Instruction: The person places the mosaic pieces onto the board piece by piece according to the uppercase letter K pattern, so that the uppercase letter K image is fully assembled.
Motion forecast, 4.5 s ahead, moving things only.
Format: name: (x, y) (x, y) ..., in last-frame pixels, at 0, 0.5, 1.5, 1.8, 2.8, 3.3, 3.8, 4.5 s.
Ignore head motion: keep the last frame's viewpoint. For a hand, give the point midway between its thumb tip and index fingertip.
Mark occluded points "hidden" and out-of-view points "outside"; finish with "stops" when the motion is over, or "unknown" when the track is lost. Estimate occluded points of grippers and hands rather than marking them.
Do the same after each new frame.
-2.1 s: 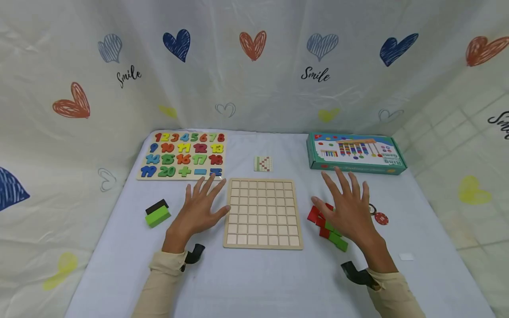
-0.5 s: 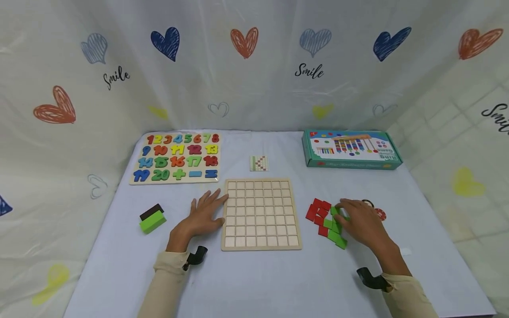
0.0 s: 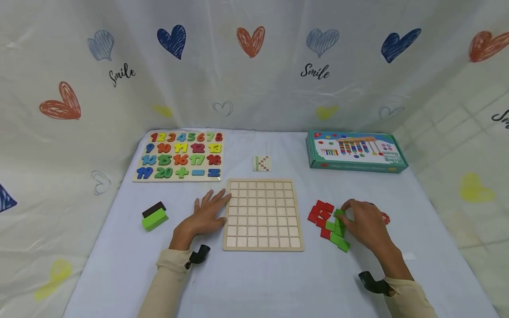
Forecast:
green square tile: (339, 214) (319, 200) (243, 185) stops
right hand: (348, 216) (327, 202) (250, 184) (249, 184) (249, 184) (257, 179) (304, 190) (350, 225)

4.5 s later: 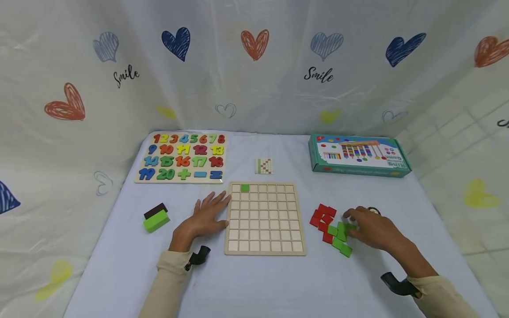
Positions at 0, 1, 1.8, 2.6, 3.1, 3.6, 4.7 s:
green square tile: (351, 228) (353, 229) (320, 206) (248, 196) stops
right hand: (353, 229) (359, 230) (325, 207) (253, 196) (250, 196) (252, 196) (285, 206)

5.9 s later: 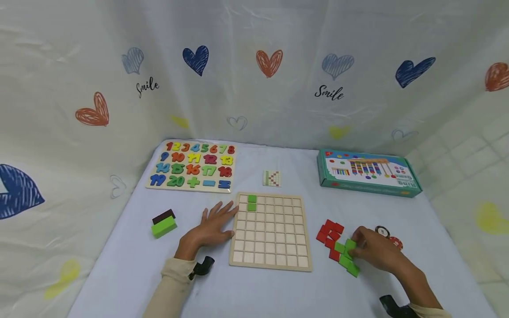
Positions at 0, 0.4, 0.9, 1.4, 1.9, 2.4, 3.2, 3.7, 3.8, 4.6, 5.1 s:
green square tile: (351, 245) (349, 244) (346, 238) (321, 224) (268, 216) (250, 214) stops
right hand: (358, 248) (356, 247) (354, 241) (327, 225) (275, 217) (257, 215) (257, 215) (257, 215) (257, 215) (262, 211) (298, 204)

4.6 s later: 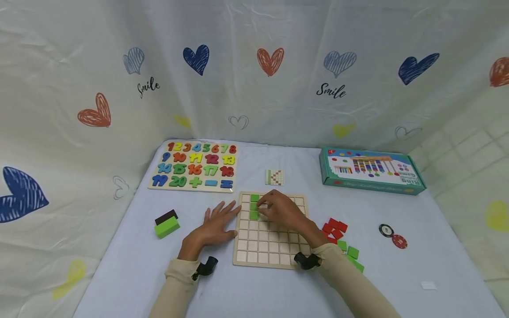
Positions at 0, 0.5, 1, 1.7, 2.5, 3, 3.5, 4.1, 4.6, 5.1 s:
green square tile: (342, 246) (342, 246) (342, 246) (340, 243) (343, 236) (322, 221) (284, 207) (252, 222) stops
right hand: (265, 210) (301, 203) (342, 229) (346, 248) (349, 239) (327, 223) (290, 208) (258, 222) stops

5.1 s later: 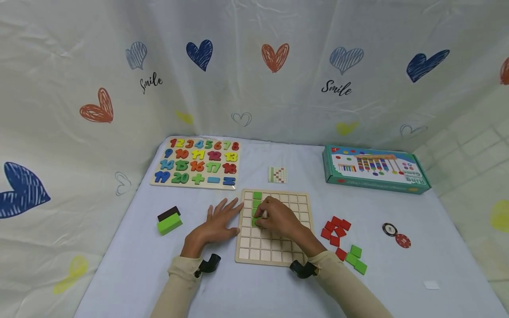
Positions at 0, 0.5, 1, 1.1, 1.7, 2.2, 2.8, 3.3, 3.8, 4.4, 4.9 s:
green square tile: (355, 252) (355, 252) (355, 252) (355, 252) (355, 252) (355, 252) (355, 251) (357, 242) (303, 223) (259, 230) (254, 232)
right hand: (262, 222) (263, 223) (272, 218) (279, 217) (332, 233) (360, 253) (363, 252) (363, 244) (311, 228) (266, 231) (261, 232)

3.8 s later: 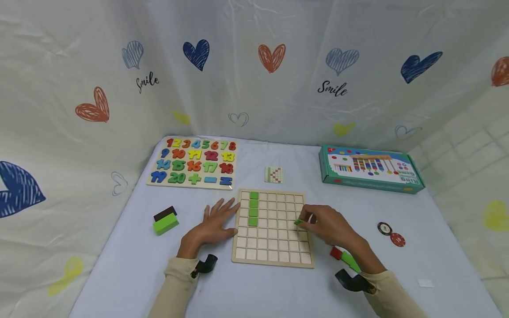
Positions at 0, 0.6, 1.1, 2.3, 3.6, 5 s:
green square tile: (299, 223) (255, 230) stops
right hand: (307, 227) (263, 230) (258, 231) (265, 226) (346, 256) (352, 253)

